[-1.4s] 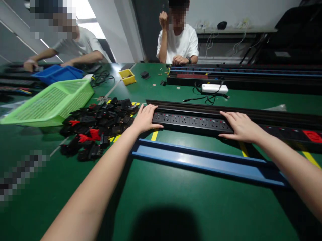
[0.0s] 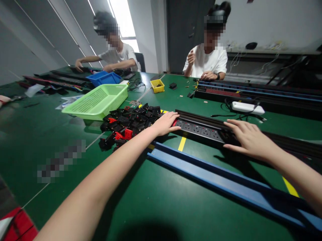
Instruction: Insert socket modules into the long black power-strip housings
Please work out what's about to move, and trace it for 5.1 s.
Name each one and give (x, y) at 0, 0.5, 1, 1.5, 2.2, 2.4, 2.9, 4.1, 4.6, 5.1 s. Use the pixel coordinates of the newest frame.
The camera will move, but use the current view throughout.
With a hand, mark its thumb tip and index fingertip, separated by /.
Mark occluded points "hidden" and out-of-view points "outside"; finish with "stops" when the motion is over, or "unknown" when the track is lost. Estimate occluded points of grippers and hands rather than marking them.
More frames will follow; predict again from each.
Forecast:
long black power strip with red sockets: (234, 141) (250, 146) stops
long blue channel housing: (229, 183) (247, 193) (261, 189) (244, 178) (221, 174) (221, 174) (221, 174) (221, 174) (221, 174) (253, 180)
pile of black and red socket modules: (130, 125) (130, 125) (130, 125) (130, 125) (135, 128) (136, 128) (134, 129) (137, 136) (138, 132) (134, 134)
left hand: (181, 128)/(179, 117) (178, 174)/(173, 151) (182, 166)/(176, 146) (161, 126)/(160, 119) (124, 115)/(120, 110) (128, 117)/(124, 112) (118, 113)/(117, 112) (133, 108)/(129, 107) (136, 144)/(139, 134) (160, 159)/(156, 143)
right hand: (224, 145)/(224, 124) (208, 182)/(214, 159) (217, 178)/(225, 159) (196, 161)/(200, 142) (153, 125)/(161, 112) (153, 124)/(160, 115) (153, 120)/(156, 117) (156, 121)/(160, 116) (157, 120)/(160, 118) (166, 147)/(176, 138)

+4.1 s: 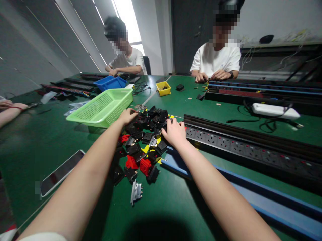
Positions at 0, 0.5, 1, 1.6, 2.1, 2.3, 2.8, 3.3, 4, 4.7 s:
long blue channel housing: (241, 195) (241, 195) (294, 210) (292, 205) (290, 205) (279, 199) (283, 199) (282, 199) (281, 199) (280, 194)
black socket module: hidden hidden hidden (177, 146) (176, 142) (175, 142) (172, 153) (169, 142) (164, 145) (169, 149)
left hand: (138, 113)/(134, 112) (140, 159)/(143, 145) (168, 177)/(163, 156) (173, 144)/(174, 141) (179, 147)/(174, 135) (178, 145)/(173, 133) (166, 151)/(165, 145) (171, 144)/(162, 143) (161, 142)/(161, 139) (168, 142)/(169, 139)
right hand: (163, 128)/(168, 123) (164, 127)/(167, 124) (175, 163)/(188, 150) (210, 186)/(222, 168) (217, 188)/(228, 168) (217, 186)/(229, 166) (215, 185)/(227, 165) (212, 184)/(223, 164) (208, 182)/(219, 159) (207, 182)/(219, 158)

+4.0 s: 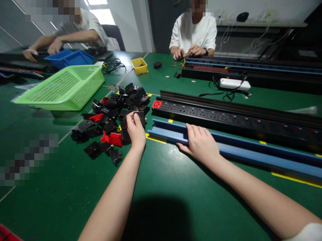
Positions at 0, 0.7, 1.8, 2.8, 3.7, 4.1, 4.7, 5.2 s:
long blue channel housing: (231, 149) (231, 146) (232, 147) (237, 147) stops
black socket module: (140, 118) (145, 121) (150, 121) (151, 122) (151, 122) (155, 123) stops
left hand: (135, 114)/(137, 113) (143, 115)/(145, 112) (146, 116)/(149, 115) (148, 118)/(151, 115) (149, 119)/(151, 114) (153, 121)/(154, 115) (155, 121)/(153, 114) (158, 123)/(156, 116)

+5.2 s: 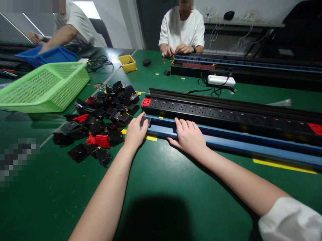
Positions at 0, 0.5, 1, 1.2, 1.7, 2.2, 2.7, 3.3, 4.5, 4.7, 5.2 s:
black socket module: (146, 122) (145, 122) (164, 125) (172, 127) (175, 125) stops
black socket module: hidden hidden hidden hidden hidden hidden hidden (127, 118) (131, 118) stops
left hand: (147, 121)/(146, 114) (148, 121)/(140, 122) (159, 127)/(158, 128) (164, 135)/(169, 127) (147, 120)/(150, 124) (144, 118)/(149, 124) (137, 116)/(144, 121) (132, 119)/(125, 113) (138, 117)/(130, 110) (141, 118)/(129, 110) (139, 120)/(130, 114)
right hand: (169, 137)/(176, 118) (169, 137)/(176, 118) (169, 138)/(176, 118) (169, 137)/(174, 117) (171, 138)/(165, 121) (171, 138)/(166, 124) stops

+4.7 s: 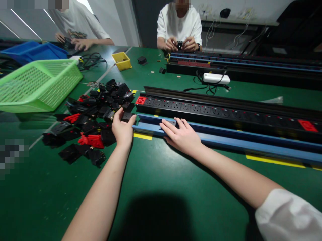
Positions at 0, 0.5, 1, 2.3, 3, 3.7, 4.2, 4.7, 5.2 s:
black socket module: (127, 117) (128, 118) (128, 119) (128, 115) (126, 114) (128, 118) (132, 119) stops
left hand: (135, 117)/(123, 109) (134, 119)/(124, 113) (127, 113)/(120, 110) (138, 116)/(126, 109) (134, 116)/(124, 107) (128, 113)/(126, 109) (130, 114)/(131, 109) (131, 114)/(132, 109) (130, 114)/(132, 112)

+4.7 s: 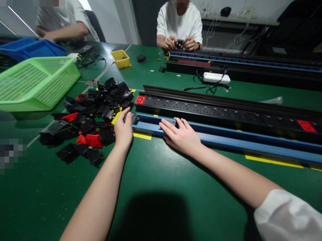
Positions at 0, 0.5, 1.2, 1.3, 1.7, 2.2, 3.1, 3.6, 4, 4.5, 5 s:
black socket module: (133, 118) (133, 120) (136, 120) (136, 120) (136, 120) (137, 120) (139, 120) (150, 122) (157, 123) (160, 123) (159, 124)
left hand: (130, 113)/(132, 109) (129, 114)/(131, 111) (134, 115)/(134, 112) (134, 115)/(134, 112) (135, 116)/(134, 111) (137, 115)/(134, 112) (140, 117)/(134, 115) (150, 120)/(144, 121) (156, 126)/(154, 122) (156, 124)/(154, 122) (148, 121)/(151, 119)
right hand: (167, 136)/(160, 124) (167, 136)/(160, 124) (168, 136)/(160, 124) (168, 136)/(160, 124) (167, 136)/(160, 123) (167, 136)/(160, 123) (167, 136)/(160, 123) (167, 136)/(160, 123) (167, 136)/(160, 123) (168, 137)/(160, 122) (160, 149)/(157, 129)

